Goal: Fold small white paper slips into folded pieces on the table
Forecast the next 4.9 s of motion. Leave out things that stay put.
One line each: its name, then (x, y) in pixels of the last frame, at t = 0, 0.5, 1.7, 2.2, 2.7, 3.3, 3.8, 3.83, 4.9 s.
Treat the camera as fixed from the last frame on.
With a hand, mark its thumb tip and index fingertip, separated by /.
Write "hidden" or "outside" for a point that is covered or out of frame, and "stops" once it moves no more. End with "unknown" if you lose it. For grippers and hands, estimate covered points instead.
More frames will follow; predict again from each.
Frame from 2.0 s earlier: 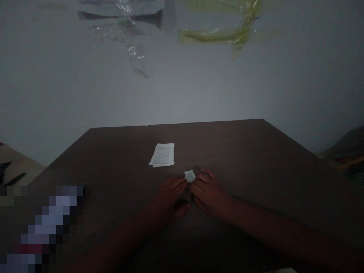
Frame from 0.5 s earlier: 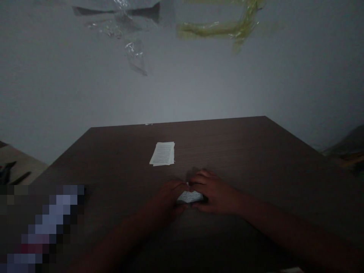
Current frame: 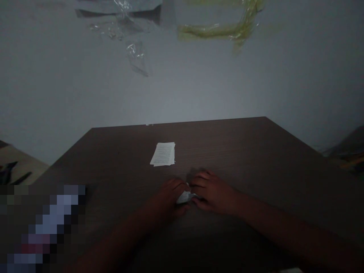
small folded white paper slip: (187, 196) (191, 193) (189, 190) (187, 185) (183, 187) stops
left hand: (182, 205)/(190, 194) (182, 197)/(185, 199) (179, 196)/(182, 201) (180, 189)/(183, 195) (175, 190)/(182, 188) (175, 191)/(183, 190) (176, 194)/(183, 187) stops
right hand: (191, 199)/(188, 194) (189, 203)/(185, 193) (193, 190)/(195, 193) (191, 196)/(187, 196) (187, 210)/(179, 194) (186, 215)/(177, 195) stops

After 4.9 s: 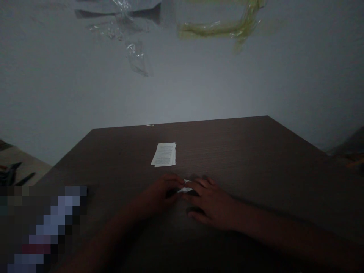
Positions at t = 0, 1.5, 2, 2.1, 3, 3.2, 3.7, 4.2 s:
left hand: (178, 195)/(187, 190) (180, 191)/(184, 190) (180, 190)/(185, 190) (181, 190)/(185, 191) (180, 191)/(184, 190) (181, 191)/(184, 189) (182, 194)/(185, 195) (186, 198)/(186, 195)
right hand: (188, 215)/(177, 196) (193, 211)/(183, 187) (192, 211)/(182, 187) (189, 216)/(181, 192) (192, 222)/(184, 195) (193, 217)/(188, 193) (196, 198)/(189, 187) (193, 188)/(193, 187)

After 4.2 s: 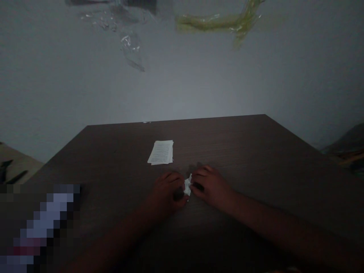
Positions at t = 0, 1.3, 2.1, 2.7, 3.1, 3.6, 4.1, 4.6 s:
left hand: (182, 196)/(183, 193) (179, 194)/(182, 192) (181, 193)/(181, 185) (180, 196)/(186, 186) (179, 196)/(186, 185) (178, 193)/(185, 182) (178, 189)/(182, 190) (178, 189)/(182, 189)
right hand: (189, 186)/(189, 185) (185, 203)/(187, 184) (197, 183)/(189, 177) (195, 189)/(187, 182) (194, 190)/(189, 186) (194, 187)/(193, 189) (194, 187)/(194, 190) (194, 184)/(195, 186)

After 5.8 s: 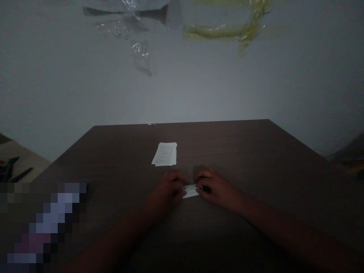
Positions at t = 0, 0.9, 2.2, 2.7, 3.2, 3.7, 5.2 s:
left hand: (179, 191)/(183, 194) (179, 190)/(183, 193) (183, 192)/(189, 189) (183, 191)/(192, 186) (183, 192)/(189, 190) (181, 193)/(186, 193) (178, 188)/(183, 191)

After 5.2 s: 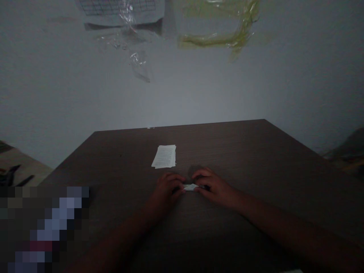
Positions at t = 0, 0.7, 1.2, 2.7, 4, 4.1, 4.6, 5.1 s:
left hand: (179, 190)/(183, 192) (177, 191)/(183, 192) (177, 191)/(180, 194) (176, 187)/(181, 188) (176, 193)/(190, 190) (179, 195)/(192, 193) stops
right hand: (194, 189)/(192, 192) (193, 190)/(193, 192) (193, 190)/(193, 192) (195, 188)/(195, 189) (195, 186)/(192, 189) (196, 188)/(193, 189) (203, 191)/(197, 193) (200, 192)/(196, 192)

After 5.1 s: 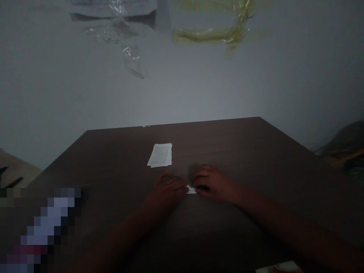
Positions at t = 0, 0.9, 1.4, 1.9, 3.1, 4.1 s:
small folded white paper slip: (191, 190) (189, 189) (189, 189) (189, 189) (186, 197) (188, 197)
left hand: (174, 192)/(188, 193) (183, 211)/(194, 199) (182, 211)/(193, 199) (179, 209)/(192, 198) (177, 205)/(185, 202) (179, 206)/(190, 196)

